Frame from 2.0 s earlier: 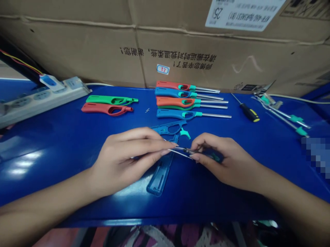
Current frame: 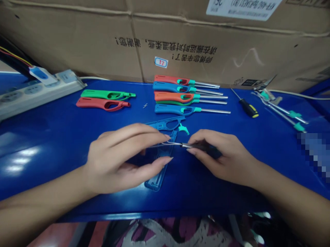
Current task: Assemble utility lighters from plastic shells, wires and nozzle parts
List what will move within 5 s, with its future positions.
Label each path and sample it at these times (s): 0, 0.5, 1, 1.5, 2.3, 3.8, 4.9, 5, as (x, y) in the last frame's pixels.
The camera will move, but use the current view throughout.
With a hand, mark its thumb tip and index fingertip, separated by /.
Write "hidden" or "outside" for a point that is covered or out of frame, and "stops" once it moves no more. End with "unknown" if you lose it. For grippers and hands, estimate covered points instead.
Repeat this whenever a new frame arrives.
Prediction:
metal nozzle tube with white wires and igniter: (186, 145) (190, 140) (191, 140) (191, 145) (193, 165) (193, 149) (185, 150) (184, 150)
blue lighter shell half: (162, 155) (162, 159) (162, 157) (166, 158) (166, 158) (168, 149) (165, 149) (164, 149)
left hand: (167, 157)/(168, 143) (164, 175)/(153, 143) (149, 159)/(158, 140) (156, 146)/(163, 143) (161, 155)/(171, 152) (163, 146)/(161, 146) (162, 141)/(165, 143) (163, 141)/(165, 143)
right hand: (192, 151)/(190, 150) (196, 144)/(195, 143) (198, 146)/(196, 143) (199, 150)/(197, 147) (200, 170)/(202, 170) (203, 151)/(203, 158) (186, 151)/(183, 154) (185, 152)/(182, 152)

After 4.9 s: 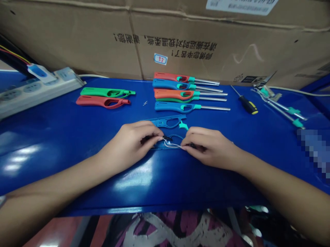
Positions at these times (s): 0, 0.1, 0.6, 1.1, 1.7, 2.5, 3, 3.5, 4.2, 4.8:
metal nozzle tube with white wires and igniter: (185, 146) (184, 146) (182, 146) (184, 146) (183, 148) (185, 152) (185, 152) (185, 151) (185, 153) (186, 154)
blue lighter shell half: (165, 145) (164, 145) (165, 148) (167, 147) (169, 148) (174, 151) stops
left hand: (162, 138)/(165, 139) (163, 137)/(165, 139) (163, 145)/(164, 147) (162, 149)/(162, 146) (165, 152)/(173, 144) (171, 155)/(179, 145) (172, 155)/(175, 148) (171, 155)/(175, 146) (171, 156)/(174, 148) (171, 156)/(178, 141)
right hand: (186, 147)/(183, 150) (185, 148)/(182, 148) (181, 148)/(177, 147) (181, 150)/(179, 146) (184, 142)/(180, 140) (188, 146)/(184, 144) (183, 146)/(182, 145) (183, 145)/(182, 146) stops

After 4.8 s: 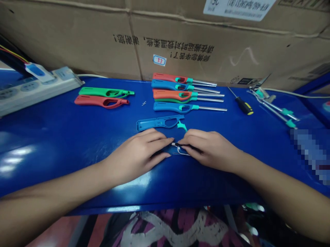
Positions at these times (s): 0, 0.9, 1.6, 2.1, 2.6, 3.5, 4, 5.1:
left hand: (169, 155)/(176, 140) (171, 155)/(177, 142) (171, 155)/(178, 145) (169, 156)/(172, 150) (171, 158)/(172, 150) (172, 158)/(177, 150) (174, 156)/(176, 146) (171, 155)/(177, 147)
right hand: (185, 147)/(178, 145) (184, 149)/(187, 156) (185, 151)/(186, 156) (183, 147)/(180, 150) (187, 147)/(182, 149) (178, 145)/(181, 141) (176, 145)/(182, 147) (183, 145)/(182, 148)

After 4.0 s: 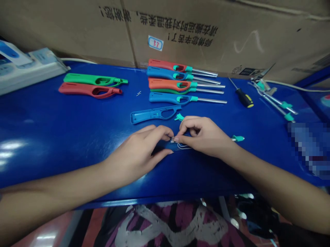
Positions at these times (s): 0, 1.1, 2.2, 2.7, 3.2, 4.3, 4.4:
metal nozzle tube with white wires and igniter: (185, 147) (181, 145) (188, 139) (187, 138) (182, 139) stops
blue lighter shell half: (171, 146) (168, 144) (161, 139) (161, 139) (162, 140) (170, 137) (170, 137)
left hand: (170, 150)/(173, 139) (168, 148)/(174, 140) (157, 142)/(160, 139) (156, 141)/(159, 139) (158, 143)/(166, 137) (155, 152)/(165, 146) (155, 153)/(164, 147)
right hand: (173, 138)/(180, 140) (181, 138)/(179, 141) (207, 138)/(197, 143) (196, 142)/(190, 139) (182, 141)/(177, 140) stops

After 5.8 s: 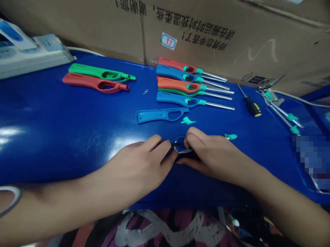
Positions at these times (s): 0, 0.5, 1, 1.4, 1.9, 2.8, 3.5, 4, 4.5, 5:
metal nozzle tube with white wires and igniter: (186, 151) (187, 150) (184, 146) (183, 145) (185, 146) (181, 146) (180, 147) (181, 146) (182, 146) (185, 146)
left hand: (160, 159)/(171, 154) (161, 157)/(172, 152) (159, 151)/(174, 147) (162, 149)/(172, 147) (163, 151)/(175, 147) (163, 151)/(173, 147) stops
right hand: (179, 159)/(187, 149) (191, 147)/(193, 146) (187, 145)/(186, 148) (188, 142)/(186, 145) (192, 148)/(185, 150) (189, 147)/(181, 147) (187, 145)/(180, 149) (187, 145)/(181, 148) (186, 144)/(181, 149) (185, 142)/(183, 144)

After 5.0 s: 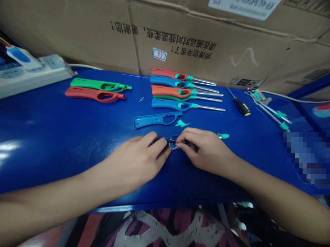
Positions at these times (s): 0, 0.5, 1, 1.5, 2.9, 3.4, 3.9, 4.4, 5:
small teal plastic trigger: (181, 123) (181, 123) (181, 123) (181, 123) (179, 140) stops
left hand: (159, 155)/(168, 150) (158, 156)/(167, 151) (157, 156)/(167, 150) (156, 154)/(167, 150) (158, 156)/(170, 150) (159, 156)/(170, 149) (155, 152)/(170, 144) (158, 162)/(177, 152) (157, 159)/(176, 150)
right hand: (180, 144)/(178, 146) (182, 146)/(179, 148) (180, 144)/(182, 147) (186, 143)/(184, 147) (191, 141)/(187, 143) (190, 144)/(186, 147) (184, 143)/(186, 149) (193, 143)/(190, 147) (188, 143)/(187, 147)

